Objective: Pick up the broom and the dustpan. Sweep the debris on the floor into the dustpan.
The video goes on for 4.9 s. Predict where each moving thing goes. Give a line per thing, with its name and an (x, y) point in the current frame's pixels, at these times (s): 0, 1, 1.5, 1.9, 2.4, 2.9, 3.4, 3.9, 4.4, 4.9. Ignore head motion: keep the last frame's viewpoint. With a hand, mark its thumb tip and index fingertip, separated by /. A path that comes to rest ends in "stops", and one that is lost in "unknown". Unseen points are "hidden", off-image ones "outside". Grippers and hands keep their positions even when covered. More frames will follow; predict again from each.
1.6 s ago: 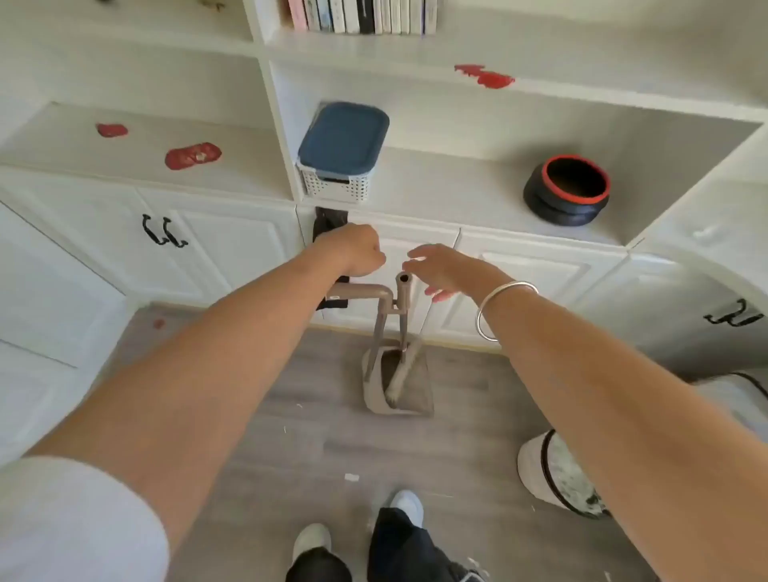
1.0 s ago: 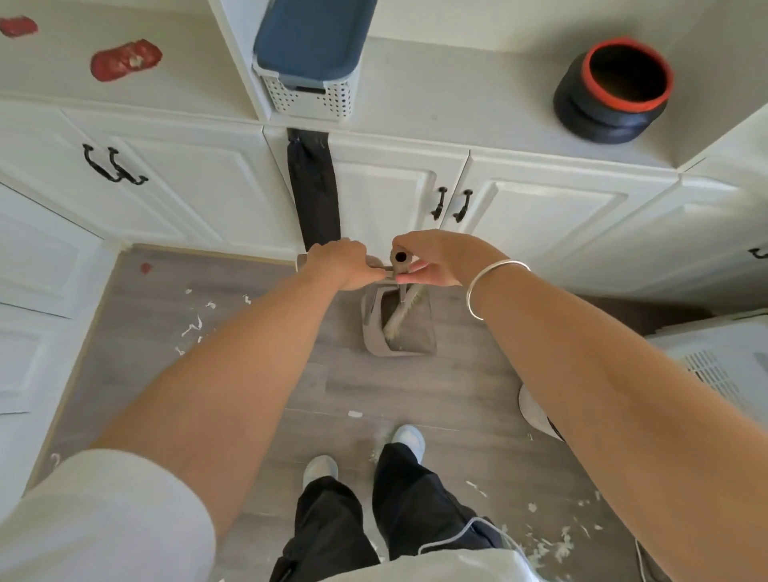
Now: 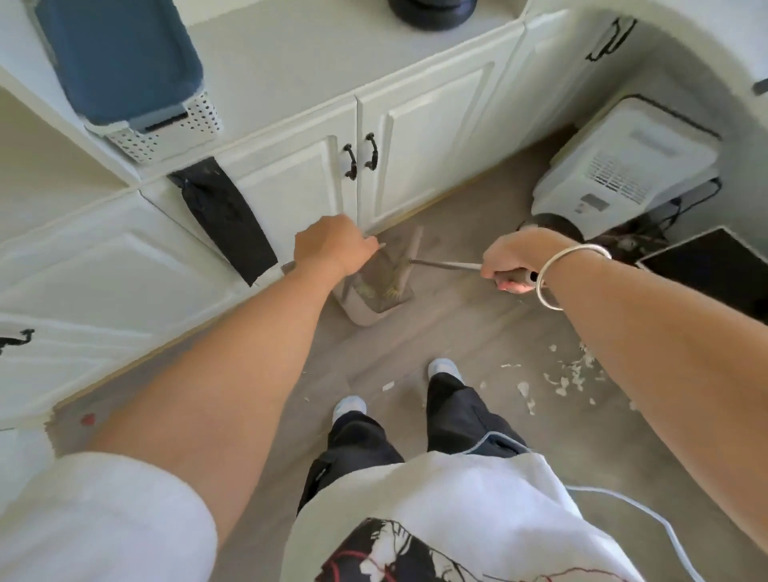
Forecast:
long-handled beige broom: (432, 264) (456, 447) (459, 492) (496, 519) (453, 479) (495, 517) (582, 429) (635, 342) (649, 309) (626, 366)
long-handled beige dustpan: (372, 288) (424, 432) (429, 446) (444, 459) (438, 438) (443, 435) (508, 404) (632, 320) (647, 273) (634, 257)
left hand: (374, 234)/(356, 252) (390, 338)/(356, 352) (404, 351)/(369, 358) (430, 365)/(395, 357) (422, 350)/(389, 353) (444, 339)/(412, 345) (516, 313)/(481, 312) (590, 254)/(567, 251) (601, 216)/(577, 210) (621, 216)/(598, 207)
right hand: (492, 277)/(498, 281) (501, 508)/(501, 516) (507, 572)/outside outside (488, 572)/(485, 569) outside (592, 530)/(571, 518) (649, 410)/(633, 404) (641, 368)/(640, 371) (618, 414)/(610, 421)

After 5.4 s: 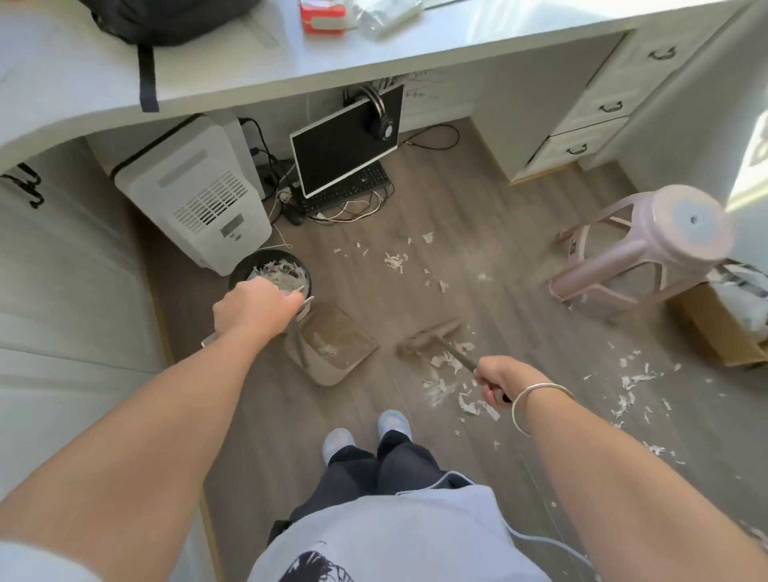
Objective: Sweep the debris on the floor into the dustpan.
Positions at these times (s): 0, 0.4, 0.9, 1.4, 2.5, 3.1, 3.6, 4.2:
long-handled beige broom: (446, 347) (408, 276) (367, 206) (375, 198) (466, 268) (501, 180) (512, 181) (507, 267)
long-handled beige dustpan: (329, 343) (340, 314) (355, 242) (366, 216) (368, 168) (443, 136) (469, 129) (493, 141)
left hand: (297, 287)/(266, 301) (308, 255)/(280, 275) (304, 191)/(291, 205) (308, 171)/(294, 181) (372, 121)/(346, 135) (432, 95)/(406, 104) (457, 87)/(433, 92) (498, 110)/(475, 103)
right hand: (490, 384)/(488, 386) (450, 326)/(449, 334) (411, 237)/(399, 243) (414, 232)/(417, 236) (489, 305)/(486, 304) (503, 224)/(498, 224) (515, 219)/(506, 223) (494, 295)/(488, 304)

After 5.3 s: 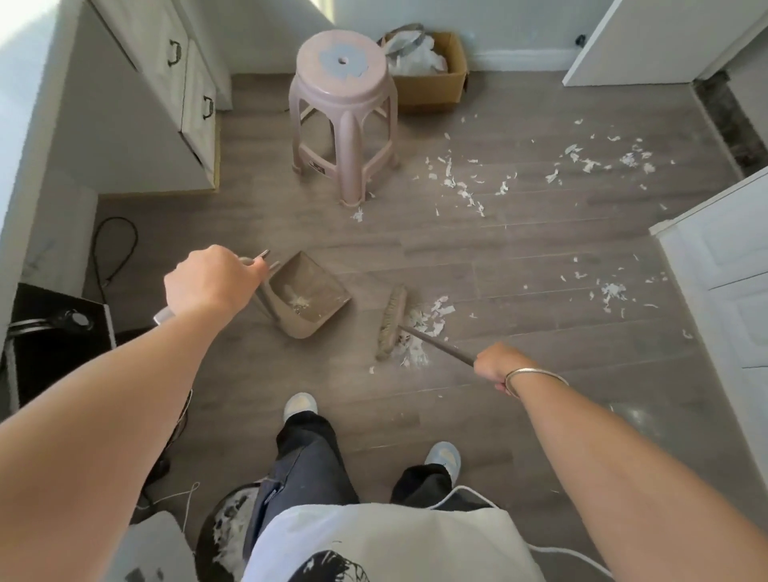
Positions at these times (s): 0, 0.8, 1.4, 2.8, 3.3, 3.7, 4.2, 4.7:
long-handled beige broom: (418, 335) (505, 338) (472, 360) (431, 386) (388, 404) (374, 419) (408, 382) (370, 416)
long-handled beige dustpan: (302, 295) (354, 414) (366, 422) (353, 446) (330, 445) (328, 450) (328, 454) (306, 462)
pile of white paper scraps: (422, 331) (422, 331) (446, 379) (311, 493) stops
left hand: (260, 256)/(238, 277) (278, 394)/(246, 433) (299, 408)/(271, 442) (279, 421)/(247, 462) (259, 433)/(230, 472) (261, 432)/(231, 472) (237, 450)/(206, 495) (224, 462)/(195, 509)
right hand: (483, 366)/(484, 372) (567, 375)/(566, 371) (528, 413)/(521, 419) (502, 410)/(501, 412) (448, 443)/(445, 451) (452, 435)/(440, 426) (472, 409)/(470, 411) (426, 452)/(422, 459)

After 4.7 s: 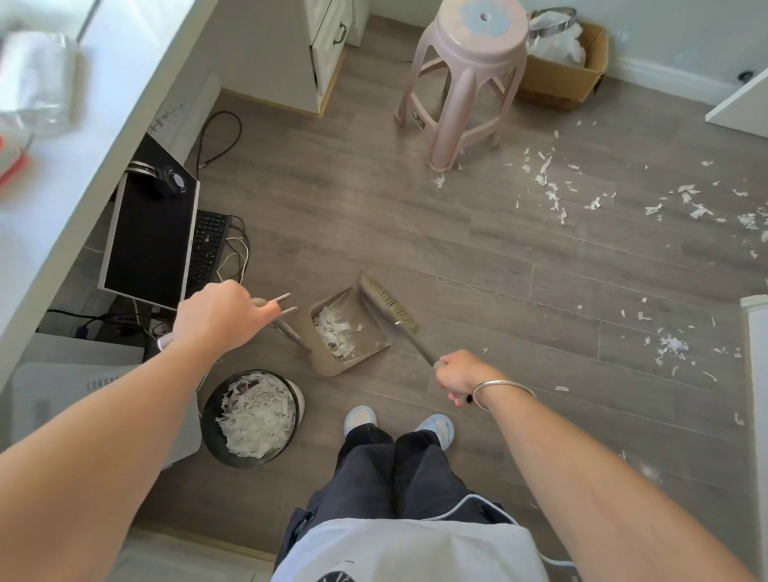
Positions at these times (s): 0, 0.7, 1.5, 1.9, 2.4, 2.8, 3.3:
long-handled beige broom: (403, 328) (418, 288) (335, 301) (389, 325) (528, 374) (531, 389) (572, 424)
long-handled beige dustpan: (341, 332) (308, 305) (243, 236) (294, 253) (394, 295) (452, 308) (518, 321)
pile of white paper scraps: (335, 331) (294, 303) (220, 230) (288, 247) (422, 302) (497, 324) (586, 346)
left hand: (277, 300)/(243, 325) (238, 267)/(212, 305) (189, 222)/(168, 263) (251, 230)/(222, 267) (364, 254)/(331, 281) (425, 265)/(386, 288) (494, 278)/(464, 304)
right hand: (443, 376)/(437, 383) (461, 330)/(461, 327) (399, 341)/(399, 345) (452, 368)/(456, 373) (589, 437)/(590, 452) (630, 460)/(644, 481) (643, 499)/(648, 509)

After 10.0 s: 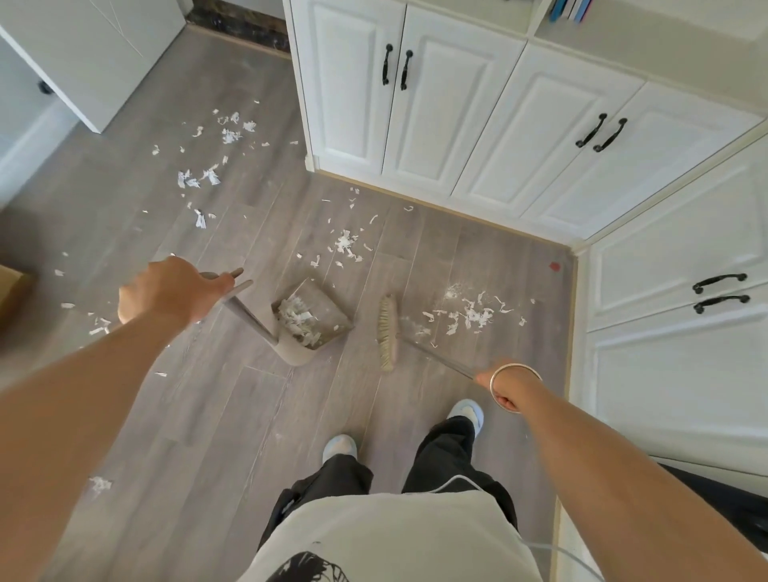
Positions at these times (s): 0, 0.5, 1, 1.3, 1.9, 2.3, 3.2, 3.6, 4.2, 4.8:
long-handled beige broom: (418, 347) (531, 315) (614, 277) (653, 277) (578, 292) (531, 301) (523, 288) (487, 299) (490, 282) (468, 295)
long-handled beige dustpan: (307, 322) (437, 289) (506, 279) (515, 277) (505, 298) (493, 295) (470, 299) (443, 301) (436, 300) (432, 301)
pile of white paper scraps: (300, 320) (429, 291) (496, 281) (504, 279) (494, 300) (456, 303) stops
pile of white paper scraps: (466, 313) (466, 313) (540, 291) (547, 284) (547, 284) (524, 287) (551, 254) stops
left hand: (228, 276)/(203, 306) (373, 252)/(348, 283) (455, 230)/(429, 255) (462, 239)/(435, 259) (453, 262)/(422, 282) (443, 266)/(417, 288) (405, 275)/(375, 298) (388, 284)/(364, 309) (383, 278)/(362, 300) (383, 276)/(363, 296)
right hand: (487, 381)/(495, 397) (592, 339)/(613, 348) (682, 294)/(712, 308) (712, 303)/(720, 309) unknown

